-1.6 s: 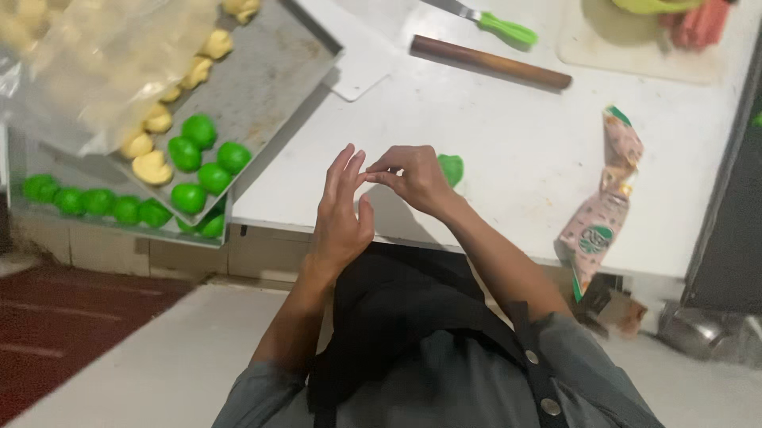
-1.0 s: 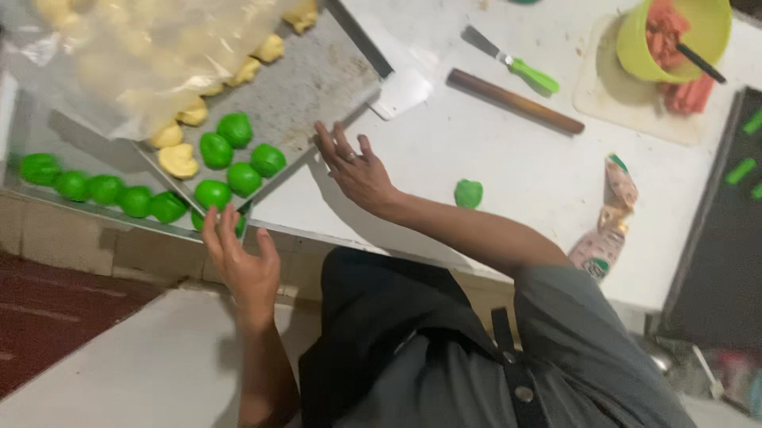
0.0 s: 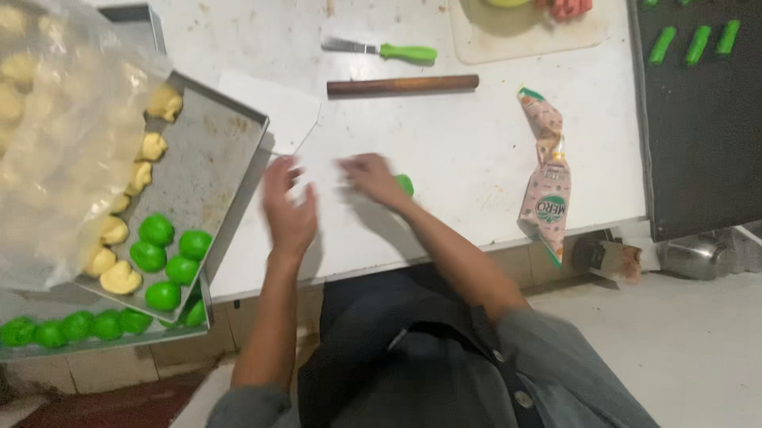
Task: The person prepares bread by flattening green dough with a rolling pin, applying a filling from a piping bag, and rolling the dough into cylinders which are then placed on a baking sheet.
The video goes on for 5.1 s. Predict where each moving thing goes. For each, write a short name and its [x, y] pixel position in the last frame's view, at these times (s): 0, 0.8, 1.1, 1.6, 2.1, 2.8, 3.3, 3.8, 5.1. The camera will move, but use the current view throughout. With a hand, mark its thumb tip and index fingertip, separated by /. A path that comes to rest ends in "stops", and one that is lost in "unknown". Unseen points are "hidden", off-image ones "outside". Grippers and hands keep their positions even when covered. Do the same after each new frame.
wooden rolling pin: [402, 86] [405, 177] [406, 170] [395, 141] [400, 142] [397, 165] [400, 202] [395, 156] [411, 120]
left hand: [311, 186]/[296, 159] [387, 190]/[378, 175] [381, 161]/[374, 133] [379, 127]/[362, 132] [379, 141]/[363, 134] [382, 163]/[366, 160] [387, 214]/[382, 190] [375, 149]/[363, 118] [402, 187]/[406, 176]
right hand: [342, 164]/[342, 168] [441, 169]/[455, 167] [441, 142]/[456, 143] [427, 115]/[440, 122] [423, 130]/[441, 116] [427, 151]/[438, 151] [425, 209]/[434, 182] [421, 145]/[432, 114] [422, 184]/[416, 178]

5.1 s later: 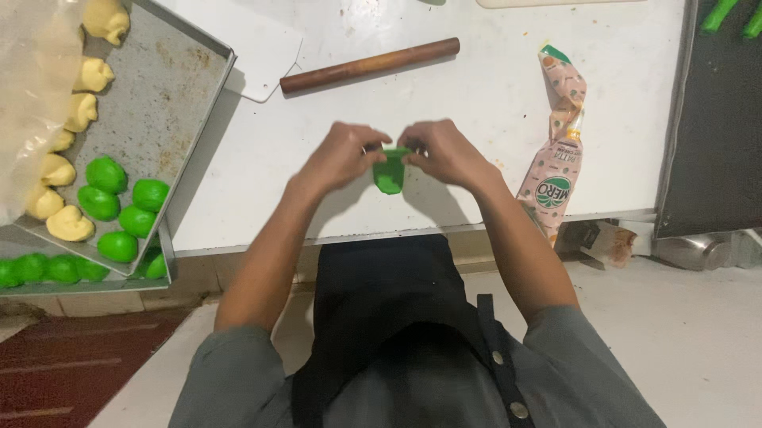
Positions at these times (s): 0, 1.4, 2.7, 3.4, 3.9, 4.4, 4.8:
green dough piece: [389, 170] [406, 115] [423, 79] [414, 101] [387, 95] [383, 106] [393, 105]
left hand: [384, 156]/[390, 144] [387, 148]/[390, 145] [384, 67]/[395, 62] [425, 125]/[394, 95] [384, 130]/[381, 82] [381, 154]/[391, 102] [379, 116]/[372, 95]
right hand: [406, 156]/[401, 148] [418, 142]/[412, 139] [418, 90]/[427, 27] [433, 115]/[438, 73] [429, 99]/[428, 54] [412, 133]/[409, 71] [411, 103]/[404, 96]

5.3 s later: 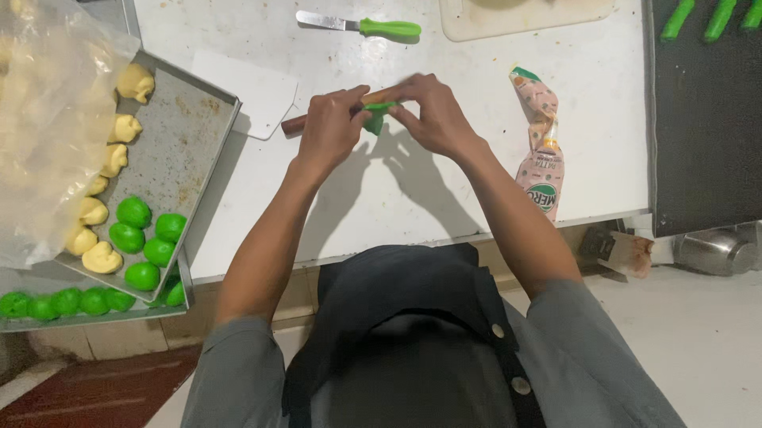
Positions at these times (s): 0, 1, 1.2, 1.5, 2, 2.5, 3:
green dough piece: [376, 117] [379, 152] [381, 156] [380, 157] [379, 158] [381, 169] [382, 165]
left hand: [365, 115]/[370, 94] [376, 183]/[375, 186] [374, 194]/[375, 198] [374, 198]/[377, 196] [388, 210]/[392, 192] [377, 225]/[385, 211] [367, 130]/[370, 125]
right hand: [391, 106]/[369, 101] [398, 184]/[396, 184] [400, 192]/[395, 190] [397, 199]/[392, 193] [388, 226]/[381, 203] [395, 231]/[395, 225] [386, 132]/[385, 113]

